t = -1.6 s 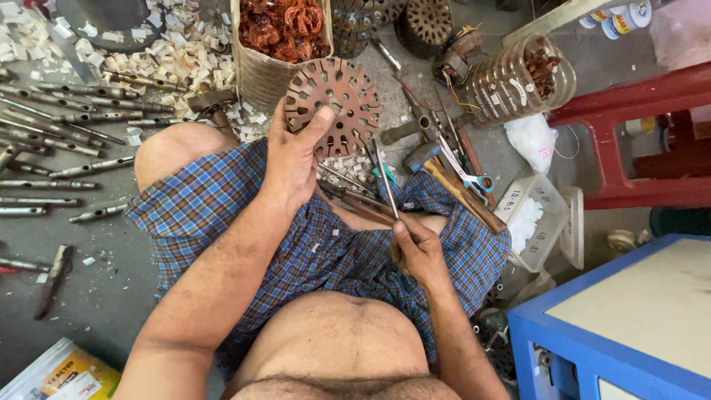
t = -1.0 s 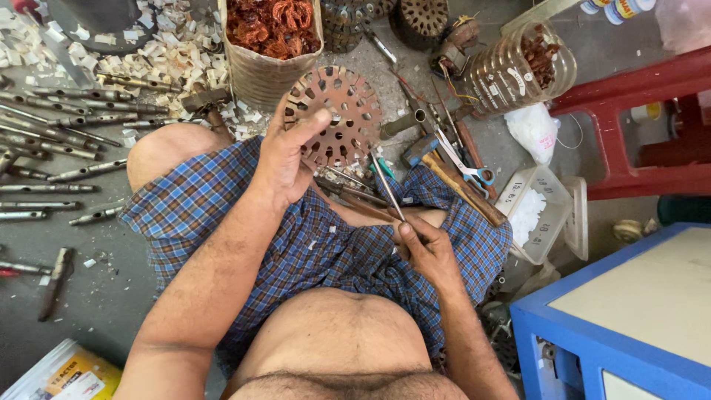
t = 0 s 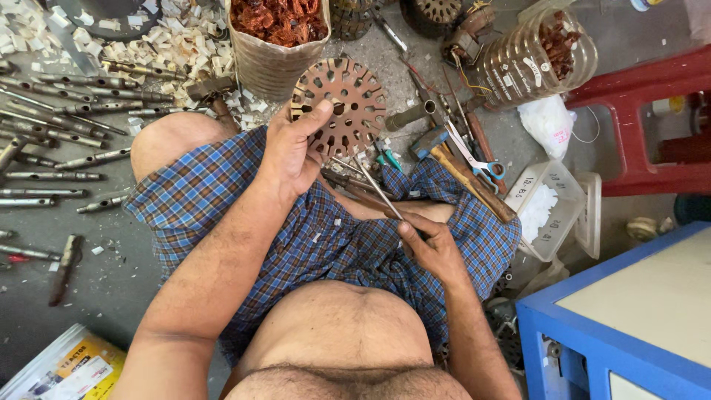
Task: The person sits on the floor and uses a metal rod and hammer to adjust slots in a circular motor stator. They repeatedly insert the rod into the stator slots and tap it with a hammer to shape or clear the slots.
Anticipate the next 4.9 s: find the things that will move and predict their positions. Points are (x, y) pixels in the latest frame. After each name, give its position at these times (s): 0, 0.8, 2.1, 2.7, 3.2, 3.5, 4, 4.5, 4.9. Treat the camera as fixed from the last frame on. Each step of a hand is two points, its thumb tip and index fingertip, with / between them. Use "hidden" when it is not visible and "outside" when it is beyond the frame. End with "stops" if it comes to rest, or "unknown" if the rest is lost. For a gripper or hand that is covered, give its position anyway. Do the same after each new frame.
round slotted motor stator: (339, 107) (352, 133) (335, 117) (337, 114) (340, 107) (334, 110) (332, 103) (326, 103) (321, 99)
blue-handled screwdriver: (393, 211) (389, 219) (378, 209) (384, 197) (381, 180) (392, 178) (393, 184) (382, 176) (383, 175)
left hand: (325, 104)/(325, 88) (348, 122)/(348, 104) (327, 106)/(323, 96) (330, 111)/(320, 103) (326, 105)/(305, 107) (322, 105)/(314, 98) (318, 99)/(318, 92) (314, 96)/(317, 93) (308, 95)/(310, 91)
right hand: (400, 227)/(391, 212) (397, 231)/(382, 228) (382, 227)/(380, 208) (388, 216)/(382, 198) (378, 195)/(384, 177) (394, 194)/(391, 176) (397, 203)/(392, 176) (380, 191)/(382, 167) (385, 195)/(382, 167)

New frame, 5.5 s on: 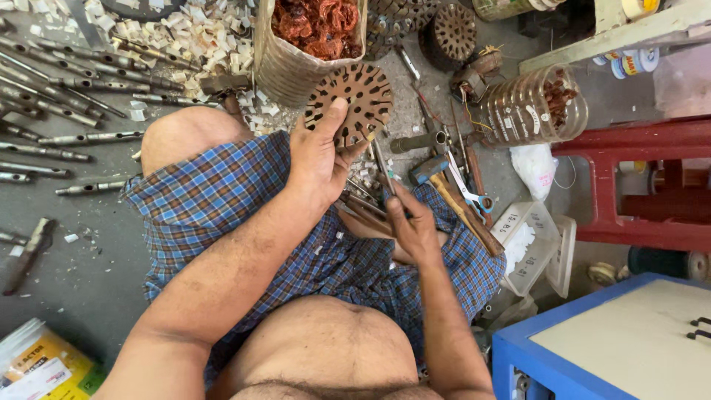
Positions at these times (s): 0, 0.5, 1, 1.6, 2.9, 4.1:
round slotted motor stator: (349, 106) (350, 107) (354, 114) (353, 105) (365, 117) (372, 140)
blue-handled screwdriver: (389, 186) (387, 190) (390, 203) (408, 198) (407, 211) (400, 225)
left hand: (338, 103)/(334, 97) (340, 106)/(332, 101) (345, 109)/(334, 100) (349, 105)/(332, 90) (364, 125)/(347, 87) (373, 130)/(369, 118)
right hand: (389, 200)/(390, 179) (384, 214)/(377, 193) (388, 214)/(389, 193) (406, 208)/(413, 186) (410, 222)/(413, 201) (403, 237)/(391, 219)

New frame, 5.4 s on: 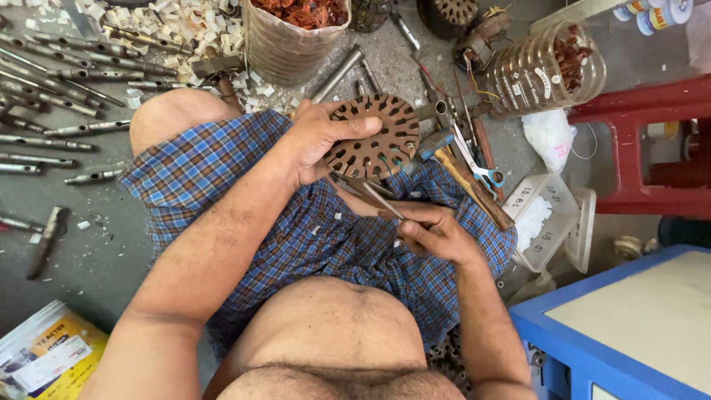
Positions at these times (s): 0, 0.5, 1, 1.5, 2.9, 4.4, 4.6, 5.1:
round slotted motor stator: (370, 137) (367, 118) (330, 101) (348, 98) (364, 160) (353, 252) stops
blue-handled screwdriver: (398, 214) (400, 209) (375, 194) (399, 191) (422, 203) (429, 260) (431, 260) (427, 276)
left hand: (371, 122)/(370, 115) (364, 105)/(362, 100) (329, 92)/(321, 85) (298, 79)/(319, 72) (367, 142)/(365, 128) (369, 251)/(384, 236) stops
right hand: (404, 227)/(387, 213) (402, 222)/(391, 202) (373, 215)/(373, 193) (402, 215)/(403, 196) (425, 218)/(420, 199) (441, 267)/(422, 260) (443, 271)/(427, 258) (432, 285)/(419, 268)

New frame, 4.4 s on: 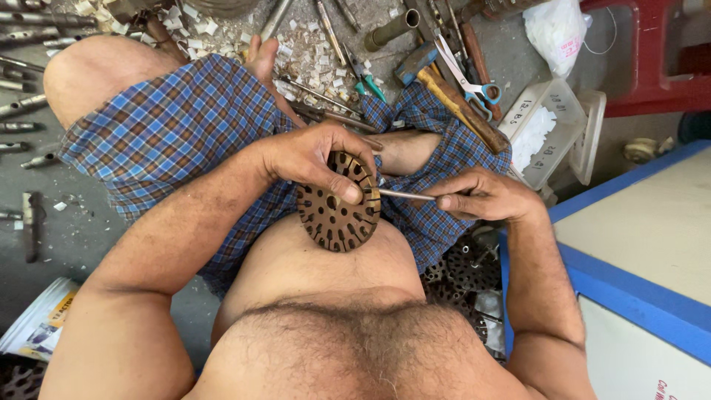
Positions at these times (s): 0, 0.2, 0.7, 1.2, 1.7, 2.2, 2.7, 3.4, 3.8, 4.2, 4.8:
round slotted motor stator: (339, 202) (340, 199) (341, 199) (335, 202) (339, 192) (347, 143) (363, 110) (376, 78) (396, 68) (455, 9) outside
blue-handled screwdriver: (430, 198) (432, 197) (428, 215) (434, 196) (428, 198) (411, 204) stops
left hand: (355, 201)/(373, 181) (355, 197)/(372, 180) (360, 199)/(373, 182) (354, 206)/(371, 188) (361, 197)/(388, 165) (364, 115)/(359, 114) (347, 61)/(350, 46) (345, 65)/(350, 65) (367, 59)/(369, 48) (351, 37)/(356, 32) (348, 37)/(353, 34)
right hand: (441, 206)/(422, 199) (444, 210)/(426, 197) (432, 225)/(418, 208) (447, 208)/(429, 197) (432, 209)/(425, 195) (395, 183)/(398, 154) (392, 135)/(400, 116) (407, 115)/(426, 78) (419, 105)/(429, 74) (471, 49)/(479, 23) (464, 35)/(463, 13)

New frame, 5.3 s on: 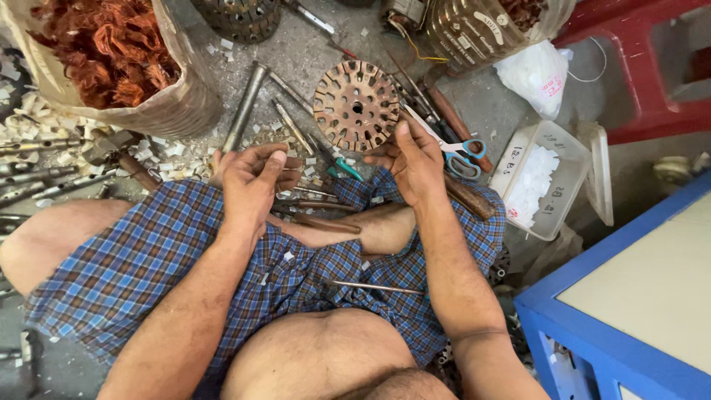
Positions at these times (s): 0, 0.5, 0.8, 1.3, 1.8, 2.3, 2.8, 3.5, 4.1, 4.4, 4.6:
round slotted motor stator: (357, 106) (355, 104) (355, 104) (355, 104) (344, 97) (359, 104) (341, 115) (345, 119) (361, 134) stops
short steel motor shaft: (293, 127) (293, 127) (293, 127) (261, 102) (260, 78) (280, 69) (285, 74) (351, 85) (349, 86) (357, 101) (355, 100)
wooden-handled hammer with blue head: (451, 187) (451, 187) (437, 184) (437, 183) (449, 201) stops
left hand: (279, 155)/(285, 149) (243, 139)/(241, 131) (288, 123)/(265, 111) (273, 108)/(256, 93) (286, 97)/(276, 65) (310, 97)/(299, 62) (315, 105)/(304, 68) (372, 115)/(371, 80) (369, 115)/(363, 80) (373, 127)/(366, 94) (369, 127)/(364, 97)
right hand: (405, 123)/(388, 112) (383, 140)/(377, 141) (370, 164)/(372, 151) (399, 155)/(411, 131) (343, 131)/(347, 106) (353, 124)/(352, 106) (340, 133)/(337, 115) (342, 140)/(343, 122) (370, 159)/(396, 84) (331, 181)/(394, 81) (329, 175)/(391, 85)

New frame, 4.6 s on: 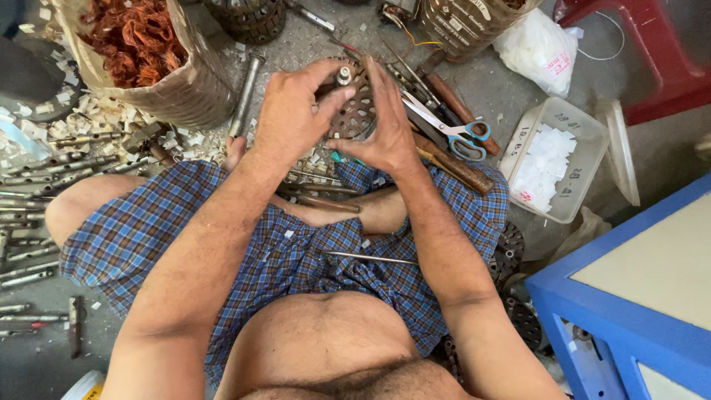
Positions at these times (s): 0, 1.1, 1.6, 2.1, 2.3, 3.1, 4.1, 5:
round slotted motor stator: (344, 104) (378, 80) (350, 114) (353, 110) (353, 109) (340, 112) stops
short steel motor shaft: (343, 77) (260, 57) (324, 69) (344, 78) (349, 82) (339, 107) (339, 107) hidden
long steel tube punch: (244, 97) (244, 97) (244, 97) (244, 97) (244, 97) (244, 97) (258, 99) (350, 54)
wooden-handled hammer with blue head: (438, 158) (438, 158) (438, 158) (438, 158) (438, 158) (438, 158) (436, 161) (625, 93)
left hand: (352, 94)/(345, 67) (292, 66)/(278, 37) (339, 86)/(331, 53) (354, 100)/(349, 69) (355, 99)/(352, 68) (298, 102)/(291, 86) (263, 113)/(255, 105) (368, 82)/(350, 32)
right hand: (328, 150)/(373, 58) (356, 143)/(423, 55) (327, 162)/(369, 78) (330, 157)/(371, 77) (328, 155)/(369, 76) (337, 168)/(375, 74) (416, 161)/(428, 136) (567, 164)/(609, 90)

